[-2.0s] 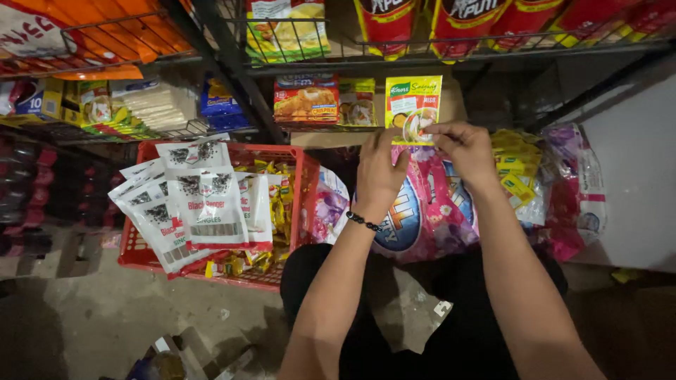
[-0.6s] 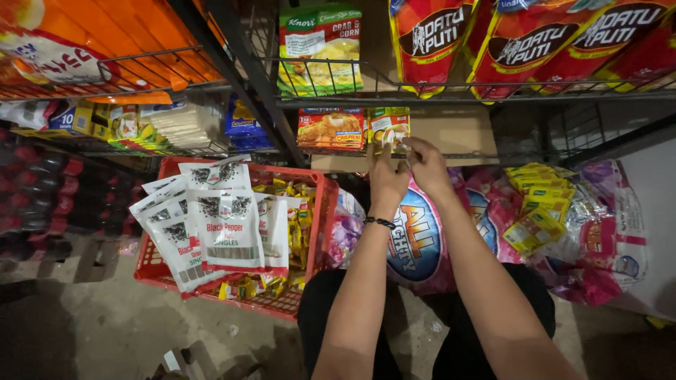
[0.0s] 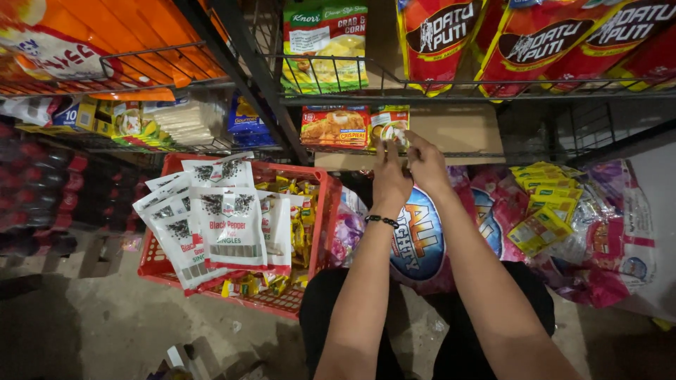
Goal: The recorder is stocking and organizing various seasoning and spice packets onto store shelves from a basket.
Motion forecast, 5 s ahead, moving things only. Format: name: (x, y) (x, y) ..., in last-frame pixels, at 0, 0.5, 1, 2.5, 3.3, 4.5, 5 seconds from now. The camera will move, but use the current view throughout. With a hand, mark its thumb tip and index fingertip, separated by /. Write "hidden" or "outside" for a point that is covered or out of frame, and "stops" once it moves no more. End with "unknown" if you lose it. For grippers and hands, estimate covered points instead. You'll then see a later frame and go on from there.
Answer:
yellow Knorr Sinigang packet: (540, 231) (540, 231) (540, 231) (593, 250) (616, 256) (479, 255) (442, 183)
left hand: (408, 163)/(389, 137) (400, 173)/(383, 141) (438, 187)/(426, 145) (550, 244)/(546, 225) (561, 250)/(563, 244) (454, 213)/(454, 203) (422, 190)/(416, 179)
right hand: (410, 148)/(407, 130) (407, 151)/(403, 129) (439, 158)/(430, 138) (564, 271)/(569, 260) (608, 234)/(584, 230) (494, 227)/(486, 214) (455, 191)/(461, 164)

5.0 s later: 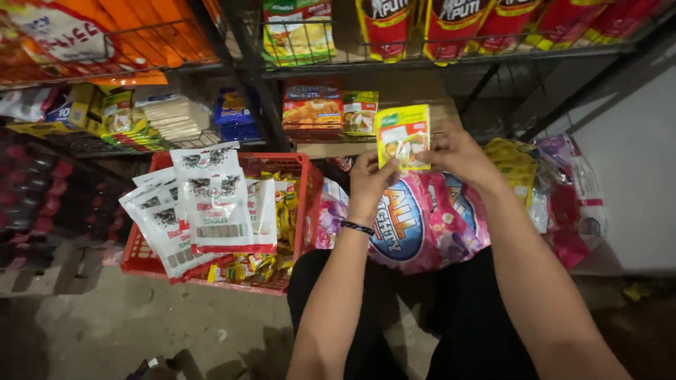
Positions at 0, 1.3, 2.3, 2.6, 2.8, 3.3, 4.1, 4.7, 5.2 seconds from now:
yellow Knorr Sinigang packet: (404, 137) (377, 107) (364, 110) (364, 110) (364, 110) (363, 110) (362, 120) stops
left hand: (393, 161)/(388, 153) (380, 139)/(366, 118) (375, 143)/(360, 120) (377, 155)/(362, 126) (376, 157)/(361, 123) (377, 158)/(360, 125) (393, 149)/(383, 123) (485, 188)/(484, 186) (511, 201)/(504, 205)
right hand: (420, 156)/(423, 135) (397, 127)/(388, 119) (386, 128)/(378, 119) (385, 129)/(377, 118) (385, 129)/(378, 119) (383, 128)/(377, 112) (410, 135)/(402, 120) (537, 197)/(533, 192) (560, 223)/(558, 210)

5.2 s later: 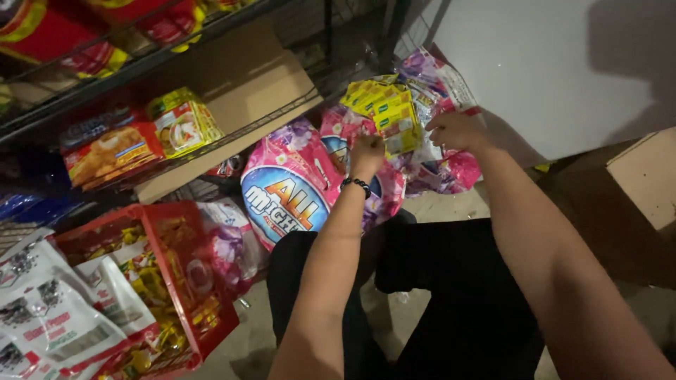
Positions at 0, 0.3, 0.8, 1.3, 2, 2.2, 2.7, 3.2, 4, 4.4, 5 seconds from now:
yellow Knorr Sinigang packet: (400, 129) (398, 130) (400, 135) (397, 121) (352, 149) (339, 144) (327, 149) (313, 135) (294, 116) (259, 121) (208, 134)
left hand: (382, 140)/(380, 146) (393, 149)/(394, 138) (391, 143)/(391, 142) (374, 121)/(378, 132) (321, 154)/(302, 137) (314, 158)/(308, 135) (301, 152)/(304, 147) (296, 157)/(291, 147) (282, 153)/(280, 145) (249, 154)/(245, 153) (201, 166)/(198, 160)
right hand: (433, 141)/(429, 128) (420, 140)/(420, 132) (419, 141)/(417, 136) (412, 112)/(417, 117) (354, 131)/(356, 122) (345, 143)/(335, 100) (333, 139)/(333, 126) (323, 135)/(326, 125) (315, 144)/(309, 126) (282, 144)/(278, 114) (228, 153)/(219, 146)

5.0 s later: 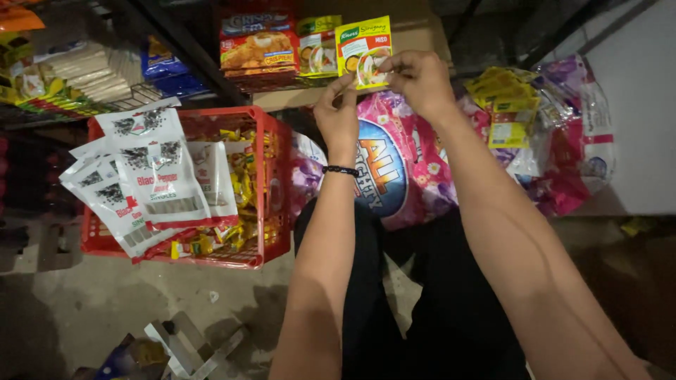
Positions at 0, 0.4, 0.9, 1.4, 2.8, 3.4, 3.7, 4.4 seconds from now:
yellow Knorr Sinigang packet: (364, 54) (344, 51) (332, 43) (328, 40) stops
left hand: (352, 83)/(350, 76) (332, 82)/(328, 70) (337, 81)/(322, 64) (352, 83)/(320, 61) (347, 82)/(326, 57) (436, 85)/(436, 78) (480, 102)/(480, 101) (512, 121)/(515, 123)
right hand: (388, 80)/(384, 69) (365, 73)/(358, 63) (353, 66)/(348, 44) (350, 62)/(344, 37) (356, 54)/(351, 37) (488, 85)/(485, 72) (555, 104)/(551, 103) (552, 127)/(548, 125)

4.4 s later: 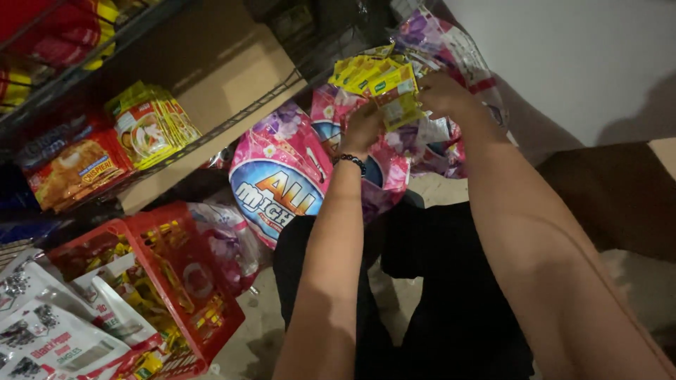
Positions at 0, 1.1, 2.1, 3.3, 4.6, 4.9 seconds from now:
yellow Knorr Sinigang packet: (398, 99) (329, 121) (285, 152) (226, 144) (183, 124) (179, 129)
left hand: (382, 110)/(386, 109) (276, 122)/(312, 126) (274, 165)/(268, 155) (215, 176)/(206, 169) (192, 158)/(189, 149) (188, 157)/(184, 148)
right hand: (418, 100)/(416, 98) (336, 75)/(340, 95) (272, 139)/(270, 130) (256, 155)/(260, 141) (220, 136)/(211, 120) (213, 139)/(205, 122)

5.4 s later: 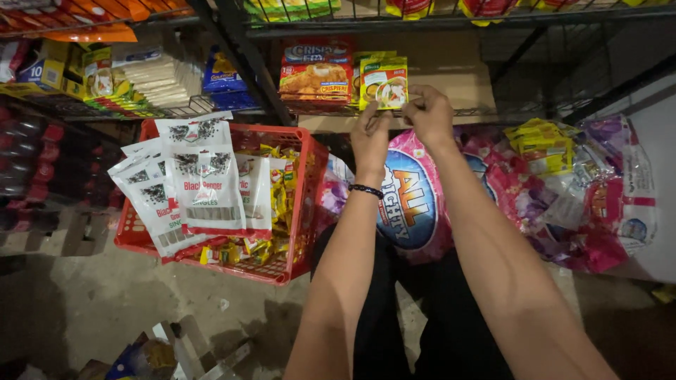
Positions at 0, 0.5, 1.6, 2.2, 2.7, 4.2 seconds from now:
yellow Knorr Sinigang packet: (549, 155) (549, 155) (549, 155) (549, 155) (549, 155) (564, 156)
left hand: (388, 114)/(376, 102) (396, 109)/(375, 97) (391, 110)/(367, 96) (457, 130)/(454, 124) (531, 153)/(525, 155) (591, 184)/(576, 138)
right hand: (405, 107)/(408, 90) (403, 104)/(406, 85) (404, 107)/(406, 86) (488, 130)/(485, 116) (601, 173)/(596, 158) (585, 154)/(581, 143)

